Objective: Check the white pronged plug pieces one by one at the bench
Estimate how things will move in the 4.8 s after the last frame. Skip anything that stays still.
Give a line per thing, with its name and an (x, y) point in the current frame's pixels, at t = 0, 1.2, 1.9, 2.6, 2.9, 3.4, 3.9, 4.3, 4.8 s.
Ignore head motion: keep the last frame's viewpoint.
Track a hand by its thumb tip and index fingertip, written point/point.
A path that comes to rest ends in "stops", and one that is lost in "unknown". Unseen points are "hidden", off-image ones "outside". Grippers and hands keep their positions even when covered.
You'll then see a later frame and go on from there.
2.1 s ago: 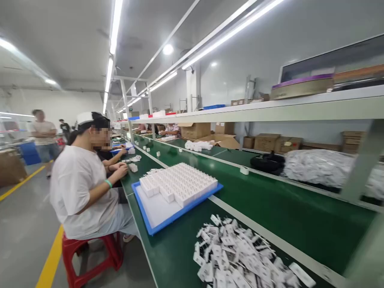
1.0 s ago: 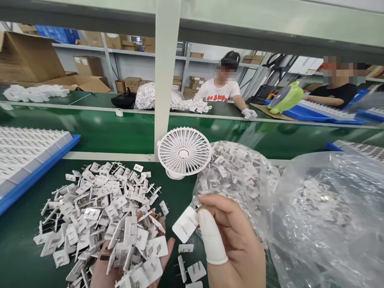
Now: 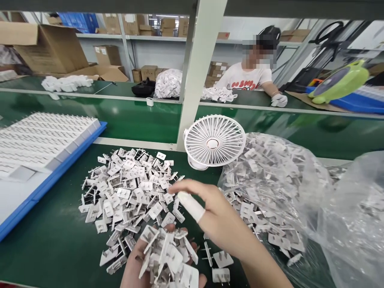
handful of white plug pieces: (169, 258) (190, 261) (185, 272) (173, 268) (175, 270) (177, 272) (178, 271) (176, 273) (176, 274)
white pronged plug piece: hidden hidden hidden (189, 200) (198, 218) (202, 221) (212, 234) (199, 217) (197, 215)
left hand: (158, 238)/(172, 224) (183, 221)/(192, 222) (179, 232)/(190, 233) (169, 229)/(179, 229) (171, 230)/(181, 232) (172, 233)/(184, 234) (175, 233)/(182, 237) (173, 233)/(184, 233) (170, 237)/(175, 238)
right hand: (177, 195)/(164, 193) (200, 191)/(201, 206) (198, 165)/(190, 172) (191, 201)/(188, 200) (197, 226)/(194, 211) (202, 231)/(201, 213) (222, 247)/(219, 224) (205, 212)/(196, 205) (202, 221)/(194, 201)

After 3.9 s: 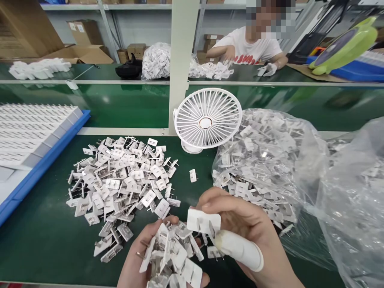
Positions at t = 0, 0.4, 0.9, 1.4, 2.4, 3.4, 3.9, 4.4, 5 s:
white pronged plug piece: (203, 222) (191, 202) (188, 200) (193, 201) hidden hidden hidden hidden hidden
white pronged plug piece: hidden hidden hidden hidden hidden (192, 227) (201, 223) (206, 231) (205, 238)
left hand: (169, 218)/(175, 222) (166, 218)/(178, 217) (164, 222)/(168, 224) (166, 217)/(174, 220) (175, 222)/(163, 227) (171, 217)/(172, 221) (169, 219)/(177, 217) (168, 225)/(164, 225) (166, 223)/(167, 220)
right hand: (215, 235)/(211, 211) (197, 197)/(188, 190) (195, 207)/(185, 186) (195, 201)/(187, 190) (172, 240)/(168, 242) (200, 235)/(197, 232) (205, 236)/(212, 232) (214, 246)/(237, 218) (214, 253)/(251, 213)

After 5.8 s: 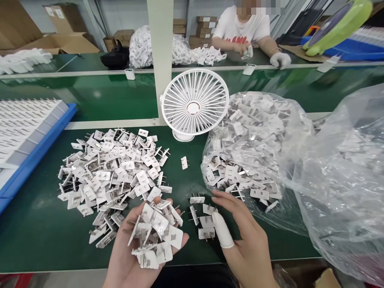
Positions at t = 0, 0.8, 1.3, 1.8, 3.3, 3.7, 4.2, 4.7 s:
handful of white plug pieces: (156, 234) (147, 233) (148, 230) (147, 233) (153, 236) stops
white pronged plug piece: (184, 162) (183, 175) (188, 204) (185, 207) (202, 222) (207, 224) (212, 224) (216, 208)
left hand: (150, 204)/(157, 197) (143, 206)/(147, 199) (143, 204)/(147, 198) (143, 206)/(146, 199) (146, 211)/(154, 199) (150, 208)/(155, 200) (150, 209)/(158, 198) (147, 208)/(154, 199)
right hand: (217, 215)/(211, 200) (180, 176)/(178, 169) (177, 208)/(176, 196) (186, 218)/(192, 184) (200, 233)/(238, 187) (205, 234)/(252, 196) (210, 236)/(272, 200) (216, 214)/(223, 186)

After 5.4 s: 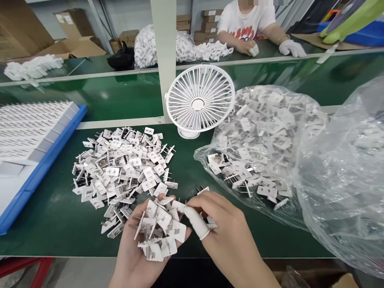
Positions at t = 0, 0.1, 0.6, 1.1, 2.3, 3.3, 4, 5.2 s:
white pronged plug piece: (179, 206) (184, 198) (189, 202) (187, 216) hidden hidden hidden hidden
right hand: (192, 204)/(187, 215) (196, 201)/(190, 204) (196, 200)/(201, 213) (189, 222)/(180, 212) (171, 184)/(175, 190) (161, 201)/(154, 202) (176, 188)/(168, 195) (163, 209)/(154, 201)

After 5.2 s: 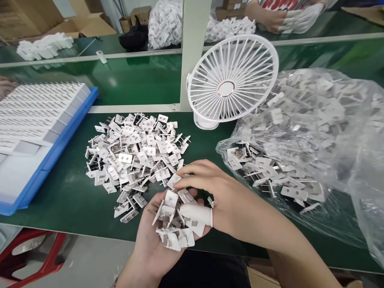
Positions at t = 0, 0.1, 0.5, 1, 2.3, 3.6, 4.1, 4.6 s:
handful of white plug pieces: (177, 219) (176, 218) (174, 222) (174, 225) (177, 227) (176, 234) (179, 235) (164, 229)
white pronged plug piece: hidden hidden (215, 192) (238, 208) hidden hidden hidden hidden
white pronged plug piece: hidden hidden hidden hidden hidden (189, 190) (199, 191) (212, 193)
left hand: (172, 193)/(179, 190) (173, 192)/(180, 189) (168, 194)/(181, 186) (165, 199)/(179, 191) (173, 197)/(180, 193) (172, 193)/(183, 194) (178, 197)/(185, 199) (161, 198)/(166, 196)
right hand: (182, 205)/(172, 195) (189, 206)/(177, 197) (220, 196)/(216, 177) (259, 220)/(241, 188) (201, 209)/(202, 195) (190, 177)/(198, 186) (205, 177)/(214, 188) (217, 199)/(206, 186)

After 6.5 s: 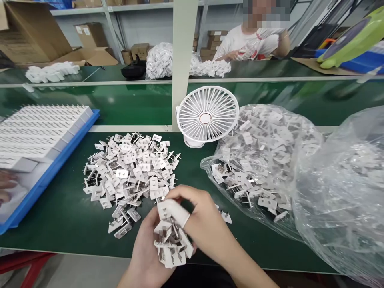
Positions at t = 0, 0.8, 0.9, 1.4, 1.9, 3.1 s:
white pronged plug piece: (164, 210) (186, 201) (188, 206) (187, 210) (187, 210) hidden
right hand: (167, 206)/(163, 212) (181, 215)/(190, 200) (185, 216)/(186, 200) (190, 218)/(184, 204) (188, 219)/(182, 203) (176, 194)/(184, 205)

